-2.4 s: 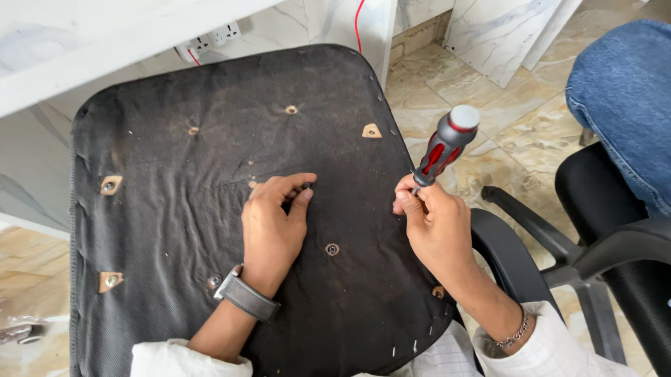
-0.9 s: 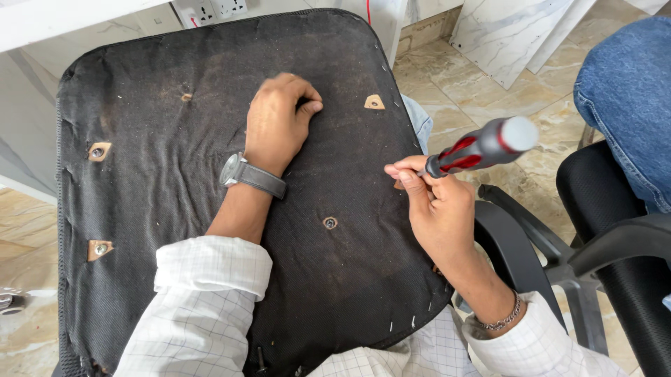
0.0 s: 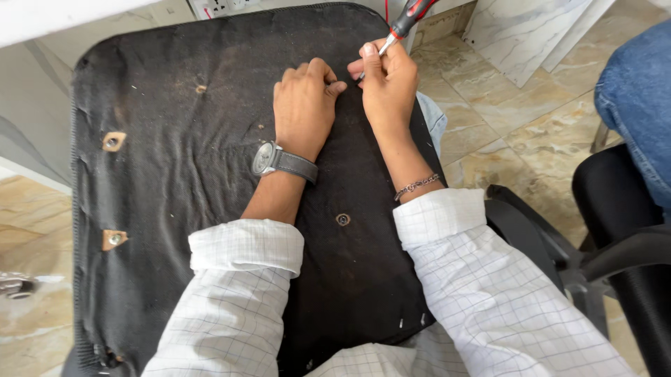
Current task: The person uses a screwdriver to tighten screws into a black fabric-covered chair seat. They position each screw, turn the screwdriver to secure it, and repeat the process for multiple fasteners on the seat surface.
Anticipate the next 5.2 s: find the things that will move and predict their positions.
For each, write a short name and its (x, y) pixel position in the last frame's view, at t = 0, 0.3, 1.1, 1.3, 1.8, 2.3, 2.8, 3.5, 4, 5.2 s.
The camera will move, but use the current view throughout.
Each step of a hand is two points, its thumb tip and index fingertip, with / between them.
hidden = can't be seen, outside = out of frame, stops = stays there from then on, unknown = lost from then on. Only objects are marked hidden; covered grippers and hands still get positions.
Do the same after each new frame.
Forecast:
red and grey screwdriver: (403, 24) (404, 28) (395, 27) (390, 26) (378, 15) (361, 21) (361, 25) (359, 27) (334, 22) (287, 25)
left hand: (340, 81)/(328, 82) (328, 63)/(320, 73) (298, 58)/(292, 71) (313, 61)/(308, 74) (318, 61)/(314, 65) (317, 73)/(318, 64) (317, 73)/(313, 64) (315, 71)/(315, 60) (316, 61)/(309, 53) (303, 35)/(304, 47)
right hand: (368, 45)/(363, 53) (367, 49)/(362, 57) (359, 52)/(354, 56) (352, 53)/(351, 58) (343, 27)/(341, 39) (333, 32)/(325, 44) (332, 33)/(323, 48) (330, 35)/(321, 49) (308, 33)/(312, 40) (302, 49)/(302, 54)

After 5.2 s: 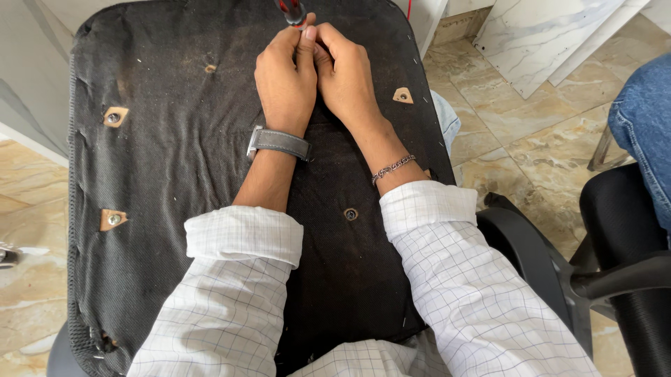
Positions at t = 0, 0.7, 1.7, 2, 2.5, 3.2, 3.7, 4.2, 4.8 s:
red and grey screwdriver: (295, 14) (315, 11) (344, 18) (310, 13) (312, 13) (309, 13) (303, 11) (289, 11) (302, 9)
left hand: (311, 25)/(311, 38) (319, 31)/(318, 25) (331, 41)/(316, 27) (316, 35)/(309, 24) (318, 33)/(310, 28) (317, 30)/(309, 27) (316, 28)/(304, 27) (315, 30)/(300, 31) (314, 36)/(307, 38)

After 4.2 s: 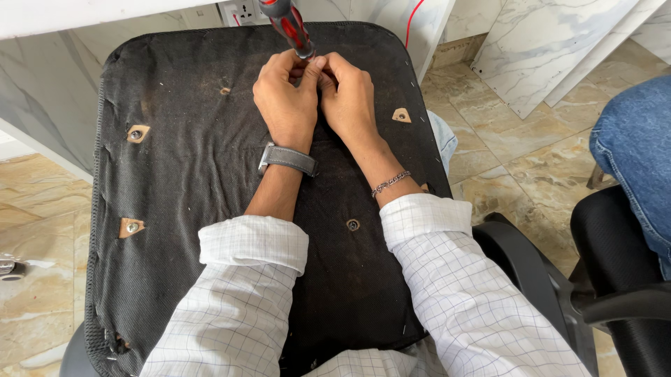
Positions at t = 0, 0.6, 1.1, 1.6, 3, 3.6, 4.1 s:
red and grey screwdriver: (299, 40) (311, 38) (319, 39) (304, 38) (309, 37) (303, 39) (304, 42)
left hand: (321, 57)/(308, 57) (321, 63)/(314, 64) (322, 62)/(316, 60) (316, 59)/(310, 58) (316, 62)/(300, 41) (317, 62)/(305, 48) (315, 62)/(309, 50)

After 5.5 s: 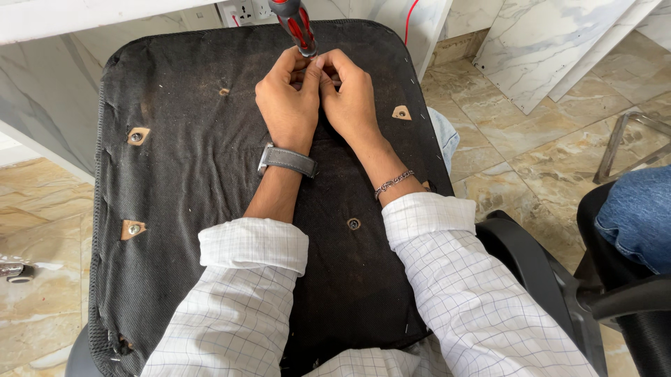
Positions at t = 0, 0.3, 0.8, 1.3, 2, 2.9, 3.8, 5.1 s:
red and grey screwdriver: (302, 39) (310, 38) (311, 40) (307, 40) (301, 40) (314, 49) (307, 45) (329, 36)
left hand: (318, 59)/(311, 49) (321, 60)/(313, 52) (323, 62)/(314, 60) (319, 61)/(310, 56) (318, 61)/(308, 57) (325, 64)/(312, 54) (321, 65)/(310, 60) (323, 64)/(318, 62)

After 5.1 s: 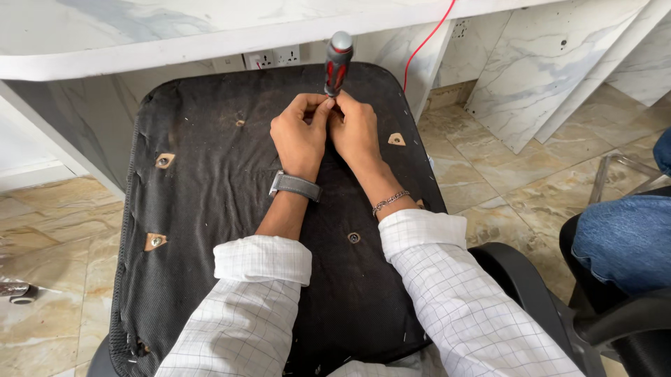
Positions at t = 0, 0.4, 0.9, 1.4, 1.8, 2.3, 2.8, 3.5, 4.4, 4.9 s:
red and grey screwdriver: (334, 79) (328, 78) (340, 79) (333, 73) (315, 78) (326, 71) (326, 70) (329, 69) (330, 70) (313, 77)
left hand: (329, 102)/(325, 100) (332, 101)/(326, 96) (334, 105)/(329, 96) (339, 112)/(329, 95) (339, 109)/(331, 89) (344, 112)/(330, 87) (332, 108)/(331, 90) (330, 106)/(328, 95) (343, 114)/(332, 86) (330, 106)/(329, 88)

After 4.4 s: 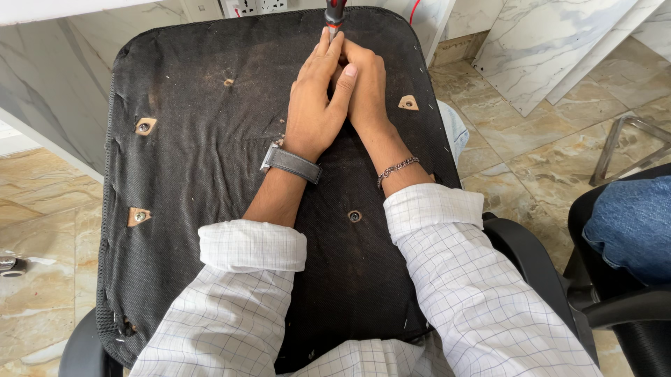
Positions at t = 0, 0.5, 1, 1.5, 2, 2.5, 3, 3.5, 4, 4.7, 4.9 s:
red and grey screwdriver: (334, 15) (315, 22) (290, 29) (269, 36) (305, 30) (304, 32) (301, 39) (315, 30) (332, 20) (338, 13) (330, 14)
left hand: (350, 69)/(337, 35) (335, 58)/(334, 36) (335, 56)/(330, 34) (286, 33)/(273, 32) (315, 45)/(303, 25) (316, 50)/(307, 37) (321, 51)/(309, 52) (324, 57)/(317, 38) (355, 68)/(311, 12) (372, 82)/(325, 28) (362, 73)/(322, 29)
right hand: (327, 56)/(328, 60) (321, 55)/(322, 57) (312, 56)/(312, 53) (311, 66)/(315, 64) (315, 53)/(321, 64) (320, 60)/(319, 61) (316, 55)/(319, 61) (320, 51)/(321, 55) (327, 45)/(325, 50) (326, 43)/(330, 38) (317, 52)/(321, 39)

